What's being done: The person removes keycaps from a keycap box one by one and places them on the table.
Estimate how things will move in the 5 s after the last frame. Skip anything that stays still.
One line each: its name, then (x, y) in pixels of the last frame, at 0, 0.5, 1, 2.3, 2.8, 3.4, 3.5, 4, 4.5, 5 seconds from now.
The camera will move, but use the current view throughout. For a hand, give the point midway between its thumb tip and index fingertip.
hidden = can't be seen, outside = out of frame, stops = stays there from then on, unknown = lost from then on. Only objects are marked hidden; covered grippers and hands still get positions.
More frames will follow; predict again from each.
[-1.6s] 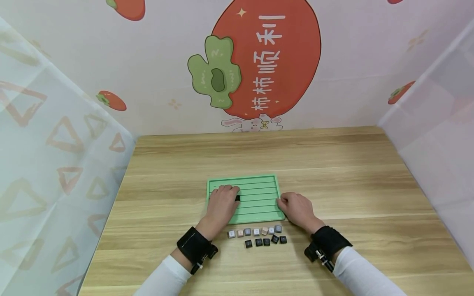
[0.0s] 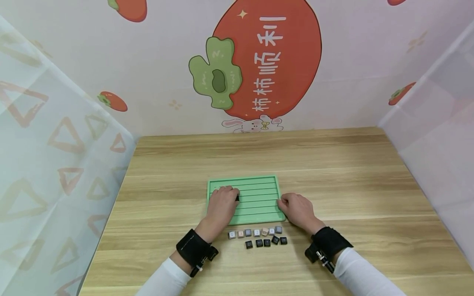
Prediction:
black keycap: (238, 198) (237, 201) (238, 203) (239, 211) (239, 215) (240, 222) (241, 223) (240, 226) (239, 232) (241, 238)
left hand: (236, 200) (236, 203) (236, 204) (238, 214) (238, 218) (240, 225) (240, 226) (240, 230) (239, 235) (240, 242)

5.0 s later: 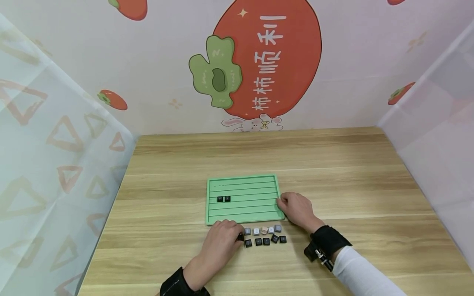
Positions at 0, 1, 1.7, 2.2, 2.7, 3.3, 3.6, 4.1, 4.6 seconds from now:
left hand: (239, 241) (239, 245) (241, 239) (239, 230) (236, 222) (233, 214) (230, 211) (226, 204) (224, 200)

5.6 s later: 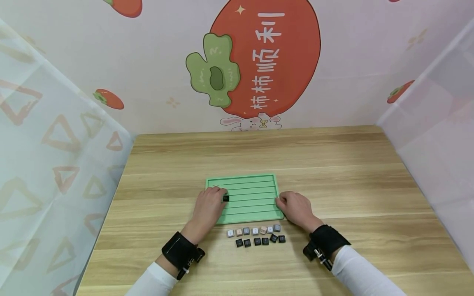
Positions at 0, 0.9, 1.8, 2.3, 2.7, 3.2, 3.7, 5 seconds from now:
black keycap: (226, 198) (226, 197) (224, 204) (224, 208) (224, 212) (224, 216) (224, 221) (229, 238)
left hand: (223, 199) (222, 198) (221, 206) (221, 210) (220, 214) (221, 219) (221, 225) (225, 241)

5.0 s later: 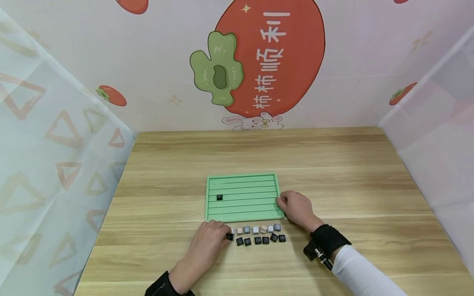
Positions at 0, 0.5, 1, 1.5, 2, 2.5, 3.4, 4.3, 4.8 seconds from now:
left hand: (226, 240) (228, 245) (229, 244) (231, 239) (229, 229) (226, 220) (221, 214) (219, 206) (216, 202)

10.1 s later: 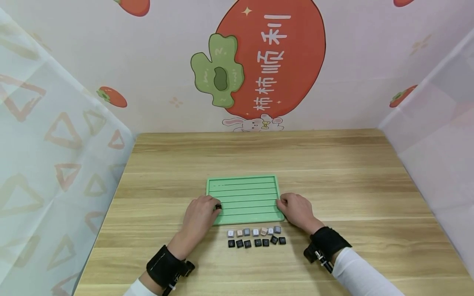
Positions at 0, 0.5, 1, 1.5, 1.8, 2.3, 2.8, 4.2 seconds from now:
black keycap: (218, 206) (218, 210) (218, 212) (218, 218) (218, 220) (221, 225) (221, 233) hidden
left hand: (217, 209) (217, 213) (217, 215) (218, 221) (217, 223) (220, 229) (220, 237) unknown

